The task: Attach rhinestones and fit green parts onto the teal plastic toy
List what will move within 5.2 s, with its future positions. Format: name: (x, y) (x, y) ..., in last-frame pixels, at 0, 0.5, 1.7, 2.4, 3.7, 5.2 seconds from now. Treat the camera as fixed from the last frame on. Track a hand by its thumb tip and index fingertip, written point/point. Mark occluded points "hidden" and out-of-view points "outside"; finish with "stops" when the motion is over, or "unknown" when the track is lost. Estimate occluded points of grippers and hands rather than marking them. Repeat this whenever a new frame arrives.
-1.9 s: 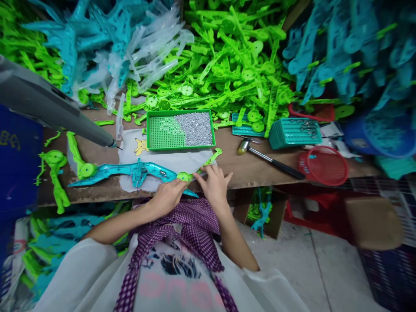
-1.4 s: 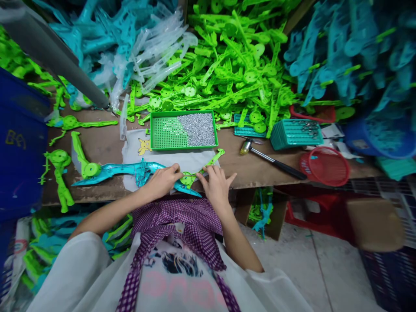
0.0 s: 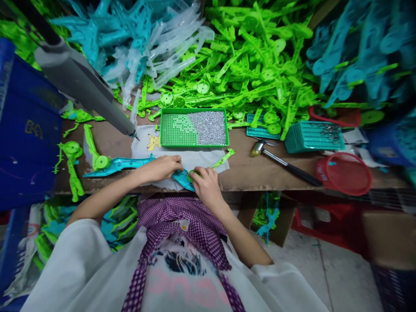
teal plastic toy bow body: (151, 165) (151, 166) (150, 165) (150, 168) (152, 164) (143, 172)
green plastic arm with disc: (214, 165) (214, 165) (214, 166) (214, 167) (215, 167) (207, 175)
clear plastic blade piece: (135, 108) (135, 108) (135, 108) (135, 108) (135, 108) (123, 131)
left hand: (175, 168)/(182, 173) (172, 166)/(179, 174) (176, 168)/(178, 163) (177, 166)/(179, 163) (176, 175)/(180, 173) (136, 141)/(135, 140)
right hand: (192, 179)/(188, 175) (192, 179)/(188, 176) (183, 175)/(183, 176) (201, 175)/(198, 171) (184, 182)/(180, 177) (147, 198)/(141, 198)

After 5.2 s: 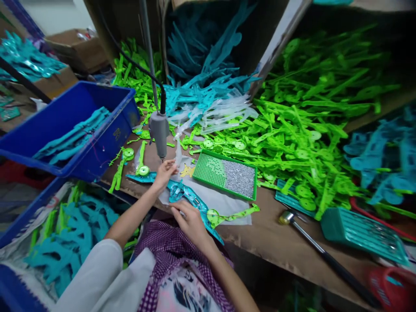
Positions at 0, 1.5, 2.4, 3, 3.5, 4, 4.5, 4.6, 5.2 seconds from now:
clear plastic blade piece: (178, 154) (251, 222) (242, 218) (238, 220) (237, 220) (239, 219) (240, 218) (240, 219) (239, 214)
left hand: (178, 164)/(176, 163) (213, 213)/(217, 214) (212, 212)/(220, 213) (212, 212)/(222, 210) (212, 212)/(223, 210) (207, 212)/(228, 220) (208, 211)/(228, 222) (209, 212)/(229, 222) (193, 198)/(196, 194)
right hand: (174, 212)/(168, 211) (243, 225)/(242, 226) (234, 218)/(234, 229) (251, 213)/(267, 211) (252, 213)/(250, 206) (251, 215)/(252, 207) (251, 215)/(248, 207) (252, 216)/(250, 208) (205, 212)/(204, 211)

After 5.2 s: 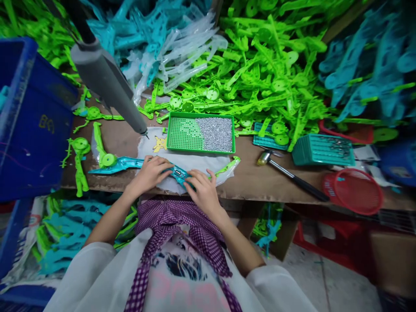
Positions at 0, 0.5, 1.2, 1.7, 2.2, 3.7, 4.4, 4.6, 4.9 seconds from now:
teal plastic toy bow body: (155, 166) (154, 169) (151, 170) (152, 169) (158, 171) (166, 170) stops
green plastic arm with disc: (219, 172) (220, 172) (224, 165) stops
left hand: (172, 173)/(175, 168) (156, 165)/(159, 159) (146, 174)/(148, 175) (152, 178)/(147, 167) (163, 186)/(155, 170) (166, 170)/(168, 169) (169, 164)/(170, 167) (169, 167)/(170, 168) (169, 167)/(172, 171)
right hand: (187, 184)/(186, 183) (195, 181)/(192, 178) (162, 183)/(161, 183) (162, 166)/(164, 166) (170, 163)/(177, 166) (170, 153)/(168, 151) (163, 180)/(160, 176) (162, 185)/(155, 176) (174, 176)/(167, 170)

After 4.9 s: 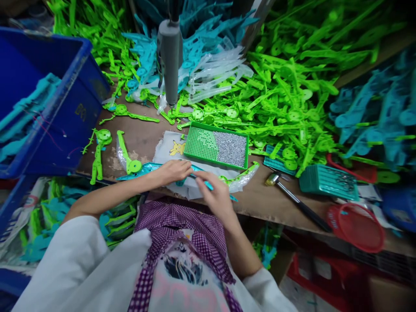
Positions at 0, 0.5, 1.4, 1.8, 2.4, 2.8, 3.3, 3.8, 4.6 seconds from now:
left hand: (184, 169)/(186, 174) (184, 172)/(186, 172) (187, 169)/(193, 169) (190, 170)/(191, 172) (193, 176)/(189, 170) (189, 169)/(186, 166) (188, 169)/(186, 166) (186, 169)/(184, 166) (188, 176)/(188, 173)
right hand: (193, 178)/(186, 172) (191, 160)/(189, 160) (192, 171)/(186, 165) (191, 170)/(187, 167) (191, 164)/(195, 168) (198, 166)/(194, 163) (192, 169)/(188, 167) (191, 169)/(189, 166) (190, 165)/(187, 165)

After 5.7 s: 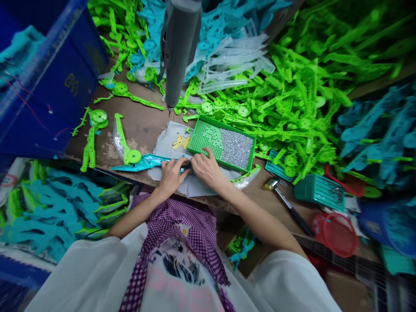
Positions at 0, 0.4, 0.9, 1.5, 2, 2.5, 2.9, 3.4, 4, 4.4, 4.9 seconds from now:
right hand: (193, 161)/(192, 163) (195, 161)/(194, 164) (194, 165)/(192, 165) (198, 166)/(193, 164) (219, 173)/(215, 167) (204, 175)/(200, 170) (192, 162)/(189, 161) (195, 160)/(191, 163) stops

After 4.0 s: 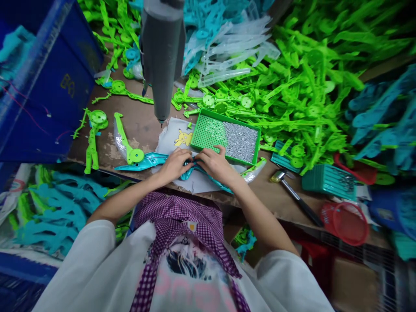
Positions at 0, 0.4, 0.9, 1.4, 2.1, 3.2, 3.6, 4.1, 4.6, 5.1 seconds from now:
left hand: (193, 163)/(193, 162) (193, 163)/(191, 163) (193, 161)/(194, 155) (188, 160)/(192, 159) (193, 162)/(193, 161) (193, 162)/(193, 161) (194, 162)/(196, 161) (194, 163)/(210, 167) (204, 166)/(212, 166) (219, 171)/(216, 171)
right hand: (198, 158)/(195, 159) (197, 157)/(194, 159) (197, 158)/(195, 160) (196, 157)/(195, 160) (208, 159)/(202, 157) (223, 190)/(219, 184) (230, 180)/(226, 173) (229, 175)/(224, 175) stops

